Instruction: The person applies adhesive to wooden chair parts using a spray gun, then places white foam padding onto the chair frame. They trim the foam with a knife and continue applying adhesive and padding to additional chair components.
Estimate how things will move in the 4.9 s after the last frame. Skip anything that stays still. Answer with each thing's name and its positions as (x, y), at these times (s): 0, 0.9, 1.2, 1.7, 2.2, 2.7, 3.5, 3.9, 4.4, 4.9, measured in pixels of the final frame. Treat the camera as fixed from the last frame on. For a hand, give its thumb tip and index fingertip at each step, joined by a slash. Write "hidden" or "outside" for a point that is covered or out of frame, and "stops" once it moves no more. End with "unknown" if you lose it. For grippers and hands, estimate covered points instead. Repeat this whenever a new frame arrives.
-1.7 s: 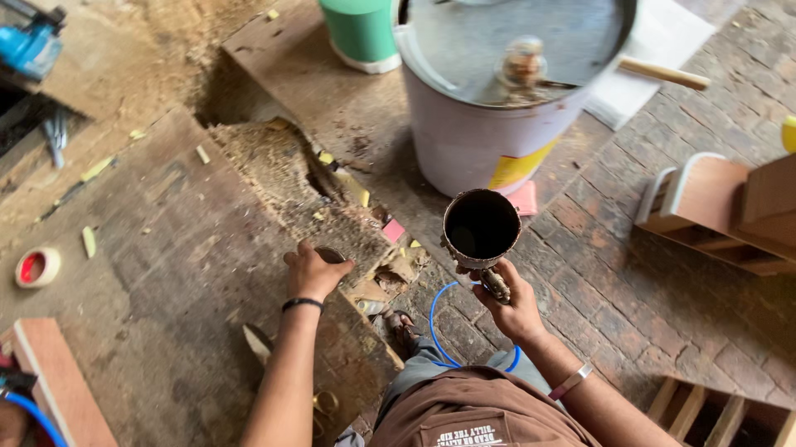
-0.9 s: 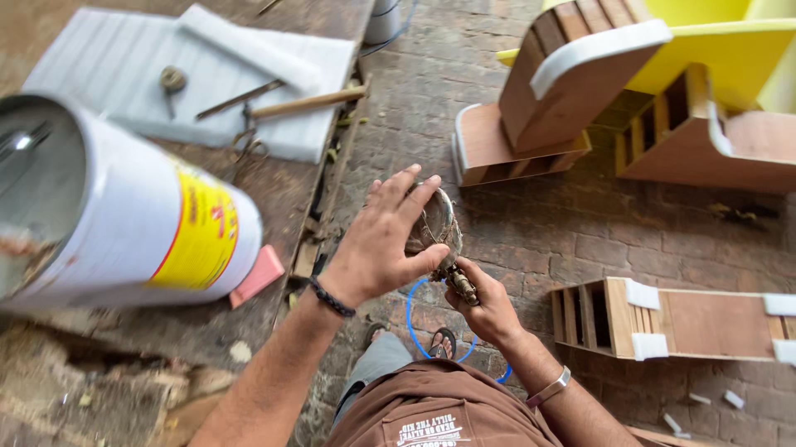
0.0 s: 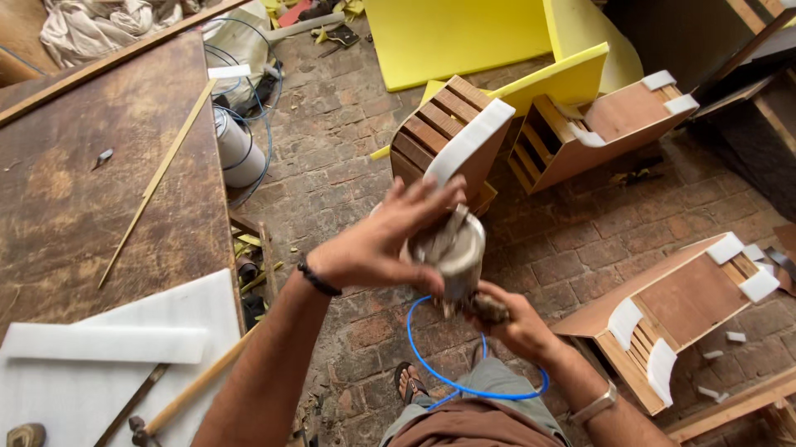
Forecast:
metal spray gun: (455, 271) (544, 82) (545, 80) (545, 96) (529, 99) (467, 93) (457, 74) (451, 42) (439, 52) (448, 56)
round metal spray cup lid: (448, 241) (554, 57) (554, 53) (555, 70) (534, 74) (462, 60) (452, 38) outside (440, 8) (448, 15)
blue air hose: (454, 385) (512, 194) (507, 188) (484, 199) (489, 204) (480, 225) (458, 237) (465, 263) (420, 274) (423, 266)
slatted wooden chair frame: (445, 143) (434, 180) (422, 191) (408, 181) (404, 173) (415, 170) stops
left hand: (444, 290)/(455, 174) (436, 143)/(440, 143) (419, 169)/(426, 167) (439, 159)/(430, 154) (433, 173)/(427, 153) (407, 277)/(398, 270) (402, 282)/(393, 277) (468, 274)/(466, 280) (358, 255)/(355, 251) (367, 246)/(357, 244)
right hand: (474, 326)/(463, 288) (539, 119)/(540, 108) (540, 116)/(540, 106) (540, 133)/(540, 123) (528, 138)/(528, 126) (472, 134)/(472, 117) (461, 121)/(464, 103) (449, 94)/(452, 77) (439, 104)/(439, 93) (448, 108)/(451, 90)

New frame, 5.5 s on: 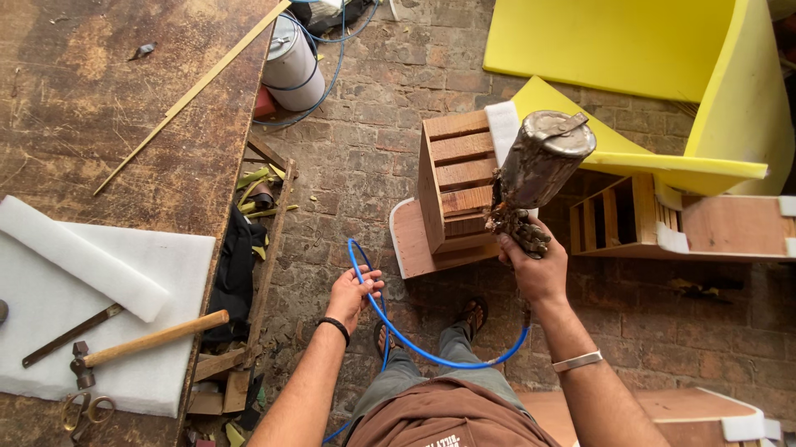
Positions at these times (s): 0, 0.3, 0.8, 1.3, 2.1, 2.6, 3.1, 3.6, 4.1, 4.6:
metal spray gun: (532, 179) (530, 218) (532, 278) (557, 309) (559, 353) (260, 437) outside outside outside outside
round metal spray cup lid: (558, 133) (552, 177) (557, 249) (584, 283) (587, 333) (223, 420) outside outside outside outside
blue air hose: (410, 344) (409, 360) (398, 392) (418, 422) outside outside outside outside outside outside
brass-handled scissors: (85, 413) (85, 413) (85, 413) (85, 413) (85, 413) (85, 413) (85, 413) (85, 413) outside outside
left hand: (369, 280)/(368, 268) (376, 291)/(375, 279) (372, 312)/(373, 299) (380, 341)/(378, 324) (358, 408)/(353, 391) outside outside outside outside/(6, 421) outside
right hand: (503, 237)/(517, 213) (505, 272)/(520, 248) (502, 318)/(521, 297) (520, 338)/(536, 314) (520, 370)/(528, 337) outside/(302, 406) outside outside/(110, 422) (96, 419)/(98, 384) (87, 422)/(87, 390)

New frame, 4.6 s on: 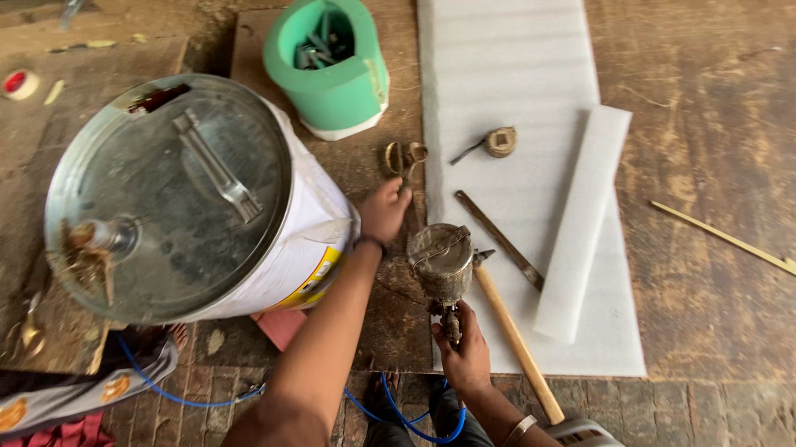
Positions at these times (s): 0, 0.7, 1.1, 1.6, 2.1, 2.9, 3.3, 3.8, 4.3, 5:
metal spray gun: (442, 273) (406, 245) (373, 194) (396, 159) (409, 170) (402, 210) (404, 213) (423, 243) hidden hidden
round metal spray cup lid: (440, 248) (399, 218) (363, 164) (396, 125) (404, 139) (390, 165) (392, 170) (408, 201) hidden hidden
blue air hose: (417, 431) (415, 408) (406, 356) (391, 325) (392, 343) (374, 369) (377, 383) outside stops
long white foam strip: (582, 223) (582, 223) (582, 223) (582, 223) (582, 223) (590, 203) (603, 225) outside outside outside
brass-handled scissors: (405, 176) (427, 168) (427, 168) (427, 168) (427, 168) (427, 168) (427, 168) (427, 168) (427, 168) hidden
green foam container: (327, 66) (327, 66) (327, 66) (326, 54) (325, 116) (329, 122) (329, 122) (329, 122) hidden hidden
left hand: (407, 193)/(395, 181) (344, 296)/(348, 294) (348, 235)/(353, 219) (352, 90)/(332, 60) (334, 160)/(332, 141) (404, 300)/(378, 275) (401, 290)/(372, 265) (569, 439)/(571, 395) outside outside
right hand: (434, 325)/(456, 301) (406, 298)/(427, 270) (383, 256)/(397, 223) (391, 215)/(410, 198) (399, 228)/(430, 208) (534, 285)/(584, 277) (585, 308)/(625, 303) outside outside outside

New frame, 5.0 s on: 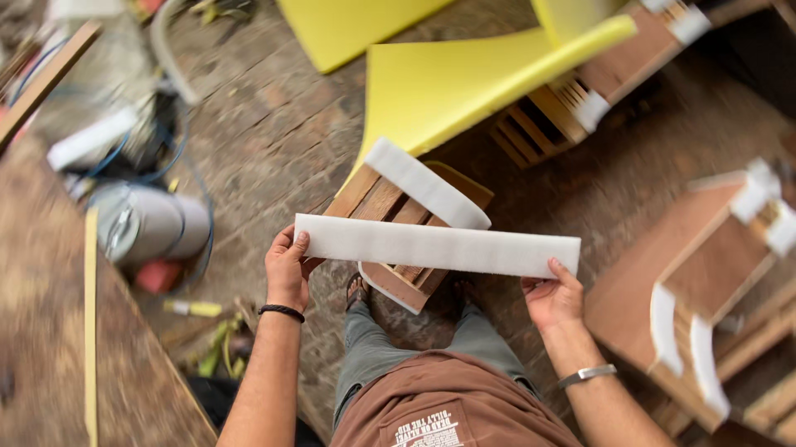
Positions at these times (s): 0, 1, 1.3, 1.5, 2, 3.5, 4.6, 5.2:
long white foam strip: (435, 246) (425, 275) (426, 280) (427, 282) (416, 275) (410, 265) (380, 244) (378, 241)
left hand: (304, 232)/(305, 223) (322, 203)/(323, 198) (326, 204)/(325, 200) (327, 205)/(327, 201) (321, 201)/(320, 197) (338, 222)/(339, 210) (432, 302)/(448, 288) (431, 299)/(448, 286)
right hand: (554, 261)/(553, 253) (507, 333)/(511, 328) (506, 340)/(508, 336) (505, 343)/(508, 339) (494, 338)/(498, 334) (477, 323)/(480, 320) (438, 285)/(438, 290) (443, 285)/(440, 279)

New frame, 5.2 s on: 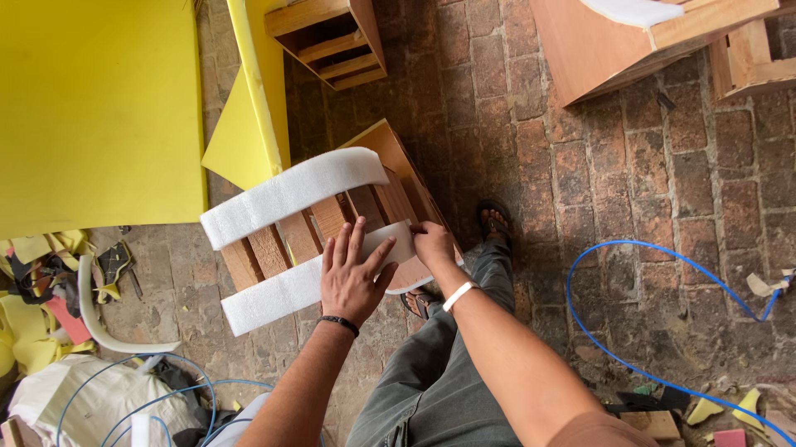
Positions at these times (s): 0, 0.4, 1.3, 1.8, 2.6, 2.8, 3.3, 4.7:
long white foam strip: (313, 281) (303, 287) (309, 281) (308, 283) (311, 280) (301, 285) (308, 274) (334, 271)
left hand: (395, 264)/(394, 236) (355, 274)/(355, 242) (282, 326)/(258, 296) (271, 333)/(253, 297) (298, 327)/(282, 293) (341, 317)/(334, 269) (360, 294)/(363, 279) (290, 314)/(303, 287)
right hand: (417, 232)/(413, 231) (370, 236)/(405, 214) (312, 313)/(299, 290) (304, 322)/(305, 287) (357, 306)/(330, 263) (366, 300)/(341, 261) (376, 322)/(393, 310) (370, 444)/(374, 434)

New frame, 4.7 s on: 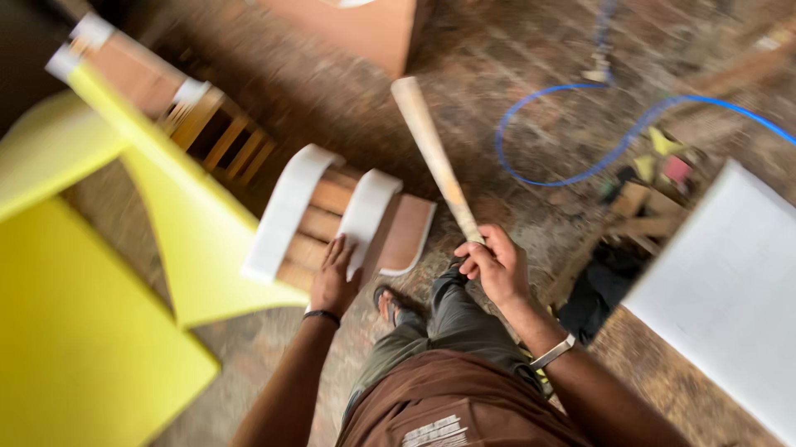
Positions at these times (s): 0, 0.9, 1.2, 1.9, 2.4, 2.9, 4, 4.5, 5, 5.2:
slatted wooden chair frame: (333, 223) (333, 223) (333, 223) (333, 223) (333, 223) (327, 226) (320, 223) (317, 224) (308, 225) (305, 233)
long white foam strip: (362, 221) (347, 247) (350, 248) (346, 238) stops
long flat knife blade: (438, 161) (279, 329) (287, 337) (332, 347) (357, 172) (248, 226) (277, 210) (286, 205) (282, 206) (305, 154)
yellow foam sheet with curved edge: (187, 223) (187, 223) (187, 223) (187, 223) (187, 223) (177, 230) outside outside outside outside
left hand: (359, 268)/(353, 242) (337, 326)/(301, 310) (342, 326)/(305, 308) (323, 344)/(290, 330) (285, 380)/(267, 376) (227, 254)/(203, 246) outside unknown
right hand: (474, 244)/(471, 238) (299, 330)/(304, 326) (308, 338)/(313, 330) (357, 331)/(345, 320) (398, 221)/(391, 216) (289, 247)/(301, 250) (300, 248)/(311, 251) (310, 244)/(323, 249) (302, 247)/(316, 251) (324, 203)/(341, 205)

